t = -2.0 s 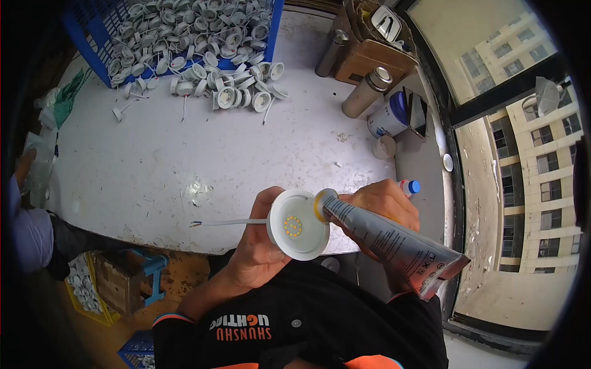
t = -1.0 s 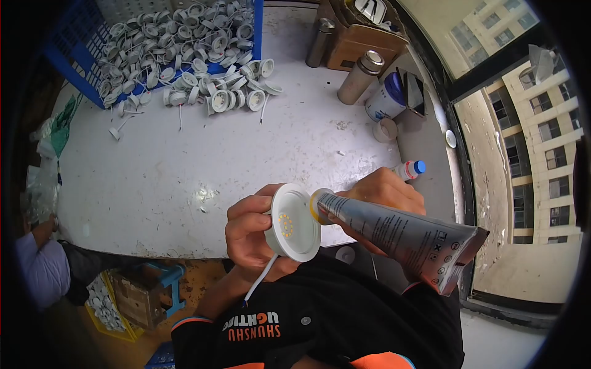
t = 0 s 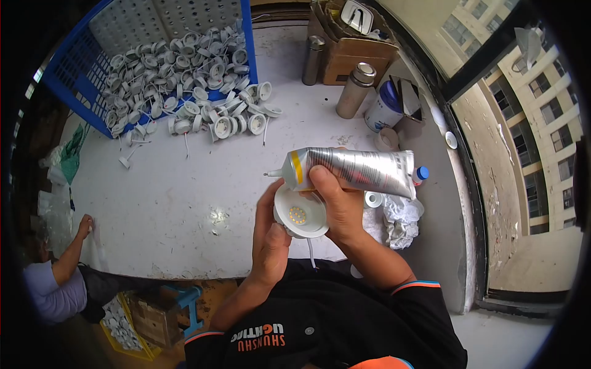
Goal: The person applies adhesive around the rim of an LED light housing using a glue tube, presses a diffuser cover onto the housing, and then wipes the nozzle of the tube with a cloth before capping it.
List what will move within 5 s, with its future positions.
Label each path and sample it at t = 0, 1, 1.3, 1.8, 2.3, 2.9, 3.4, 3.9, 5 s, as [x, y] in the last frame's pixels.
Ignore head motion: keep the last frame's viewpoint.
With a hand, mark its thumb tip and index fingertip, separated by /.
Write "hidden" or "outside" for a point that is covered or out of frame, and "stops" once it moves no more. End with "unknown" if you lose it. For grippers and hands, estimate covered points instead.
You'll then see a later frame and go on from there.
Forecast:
white LED light housing: [301, 211] [289, 222] [285, 226] [277, 224] [268, 223] [264, 226] [226, 198] [198, 266] [112, 320]
silver glue tube: [349, 171] [367, 209] [368, 214] [371, 217] [375, 218] [384, 223] [356, 167] [314, 207] hidden
right hand: [311, 168]/[308, 165] [297, 218]/[301, 201] [297, 215]/[302, 205] [300, 212]/[306, 201] [300, 207]/[311, 202] [306, 215]/[318, 206] [336, 167]/[328, 171] [308, 209]/[310, 214] [95, 267]/[92, 261]

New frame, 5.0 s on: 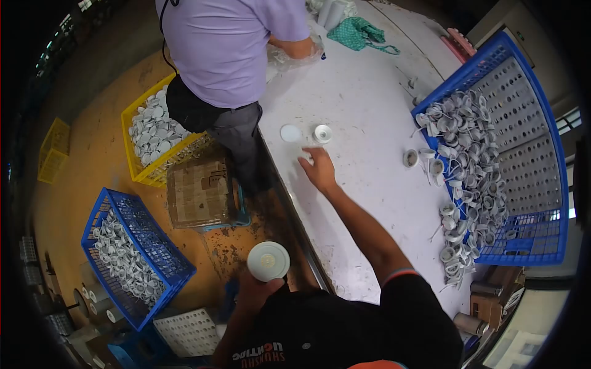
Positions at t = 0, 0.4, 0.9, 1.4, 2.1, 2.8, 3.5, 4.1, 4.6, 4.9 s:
white LED light housing: [268, 261] [225, 223] [242, 222] [375, 242] [452, 327] [449, 330] [448, 330] [444, 323] stops
round white diffuser cover: [290, 133] [290, 131] [290, 132] [382, 269] [430, 339] [429, 345] [426, 342] [423, 337] [423, 341] [422, 342]
left hand: [278, 280]/[275, 264] [233, 233]/[234, 223] [262, 233]/[258, 227] [385, 265]/[382, 255] [444, 340]/[445, 335] [442, 341]/[446, 333] [441, 339]/[443, 335] [436, 338]/[440, 328] [439, 339]/[438, 337] [436, 341]/[434, 337]
right hand: [301, 160]/[305, 151] [282, 138]/[287, 123] [284, 143]/[293, 124] [381, 282]/[403, 260] [442, 345]/[435, 346] [434, 352]/[444, 352] [431, 349]/[437, 349] [432, 345]/[433, 342] [426, 351]/[434, 351] [430, 351]/[427, 349]

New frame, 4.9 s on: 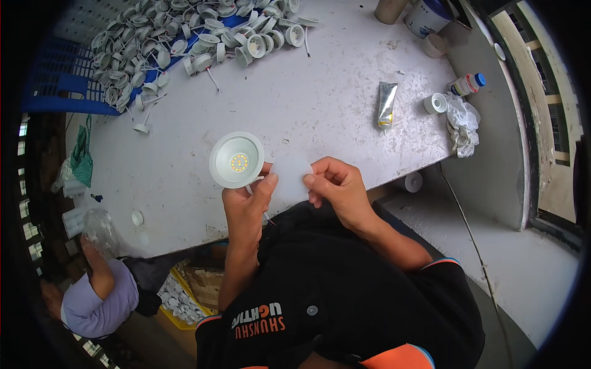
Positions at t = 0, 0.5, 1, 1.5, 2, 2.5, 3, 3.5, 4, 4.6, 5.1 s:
white LED light housing: [237, 161] [249, 159] [249, 162] [225, 176] [234, 167] [238, 163] [243, 164] [258, 175] [268, 189] [270, 187] [275, 189]
round white diffuser cover: [291, 179] [296, 182] [295, 182] [282, 189] [287, 188] [293, 183] [288, 185] [299, 173] [269, 190] [272, 187] [277, 188]
left hand: [271, 173]/[269, 168] [278, 180]/[276, 172] [276, 176]/[275, 172] [268, 186]/[255, 170] [265, 181]/[262, 165] [275, 176]/[268, 160] [273, 180]/[265, 164] [243, 197]/[274, 179] [239, 207]/[275, 190] [242, 204]/[276, 185] [250, 203]/[280, 187]
right hand: [308, 177]/[305, 177] [303, 175]/[300, 186] [306, 180]/[301, 184] [312, 171]/[300, 155] [300, 179]/[292, 188] [298, 179]/[298, 185] [293, 210]/[290, 180] [299, 201]/[301, 159] [278, 219]/[262, 191] [278, 220]/[260, 190] [282, 219]/[267, 189]

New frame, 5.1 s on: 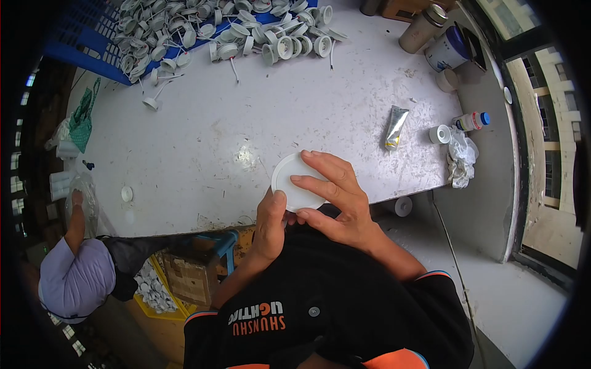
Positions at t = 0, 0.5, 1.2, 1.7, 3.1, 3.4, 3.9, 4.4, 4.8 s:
white LED light housing: [300, 183] [304, 188] [309, 188] [310, 187] [299, 185] [303, 190] [308, 196] [268, 235] [200, 310]
round white diffuser cover: [302, 183] [304, 188] [309, 188] [310, 187] [299, 185] [303, 190] [308, 196] [268, 235] [200, 310]
left hand: [273, 192]/[301, 183] [278, 193]/[302, 185] [288, 192]/[301, 174] [289, 190]/[303, 173] [275, 185]/[291, 174] [296, 194]/[299, 178] [311, 203]/[305, 189] [255, 240]/[267, 230] [200, 315]/[198, 305]
right hand: [302, 213]/[297, 180] [307, 170]/[299, 153] [308, 171]/[302, 159] [303, 176]/[304, 161] [340, 160]/[307, 158] [314, 192]/[306, 167] [318, 188]/[308, 177] [270, 233]/[263, 225] [199, 311]/[196, 304]

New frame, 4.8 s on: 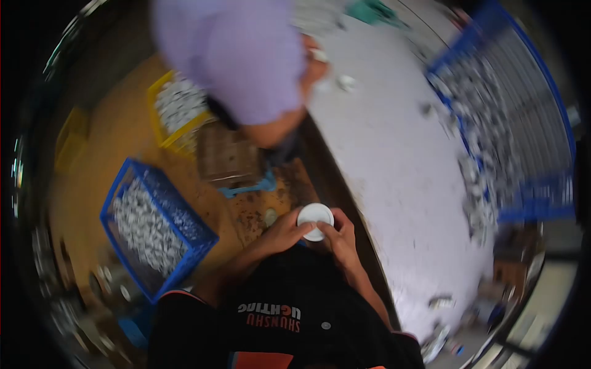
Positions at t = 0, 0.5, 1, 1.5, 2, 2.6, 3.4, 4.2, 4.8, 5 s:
white LED light housing: [315, 221] [204, 214] hidden hidden hidden hidden hidden hidden hidden hidden
round white diffuser cover: [315, 221] [203, 213] hidden hidden hidden hidden hidden hidden hidden hidden
clear plastic bag: [315, 15] [315, 15] [315, 15] [315, 15] [315, 15] [315, 15] [315, 15] [463, 251] [474, 261] [476, 251]
left hand: [313, 225]/[315, 215] [200, 210]/[210, 215] [177, 137]/[178, 140] [233, 196]/[236, 199] [308, 196]/[309, 194] [380, 270]/[378, 267] [422, 278]/[421, 273] [451, 236]/[448, 235] [518, 300]/[521, 295] unknown
right hand: [319, 223]/[320, 215] [239, 193]/[244, 187] [303, 208]/[306, 205] [326, 269]/[325, 271] [388, 287]/[387, 284] [444, 306]/[446, 309] [450, 298]/[446, 297] [490, 289]/[485, 287] [488, 300]/[487, 294] [478, 296]/[474, 289]

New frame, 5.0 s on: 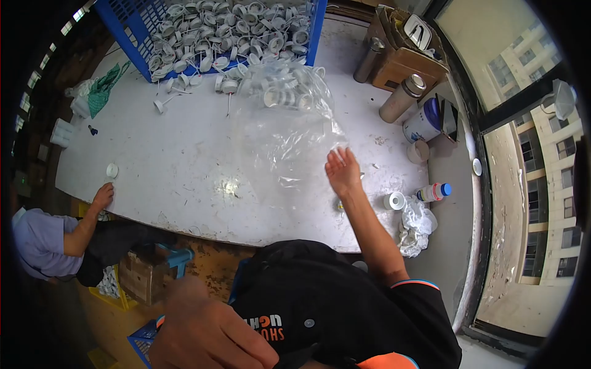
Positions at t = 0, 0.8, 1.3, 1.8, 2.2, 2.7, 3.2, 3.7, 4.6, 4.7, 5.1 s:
clear plastic bag: [286, 129] [286, 129] [277, 125] [270, 120] [275, 216] [274, 236] [311, 238] [233, 223] [138, 301] [144, 297] [178, 272]
left hand: outside outside [181, 183]/[187, 148] [260, 152]/[249, 144] [285, 237]/[291, 225] [236, 255]/[229, 222] [289, 254]/[280, 236] [214, 216]/[221, 202] [131, 316]/[131, 315] [139, 306]/[138, 301] [165, 279]/[169, 265]
right hand: [350, 149]/[339, 149] [319, 166]/[311, 166] [295, 136]/[288, 130] [265, 195]/[263, 172] [274, 218]/[268, 184] [288, 242]/[288, 240] [320, 238]/[310, 233] [210, 218]/[209, 199] [140, 308]/[129, 283] [157, 333]/[129, 314] [161, 264]/[166, 261]

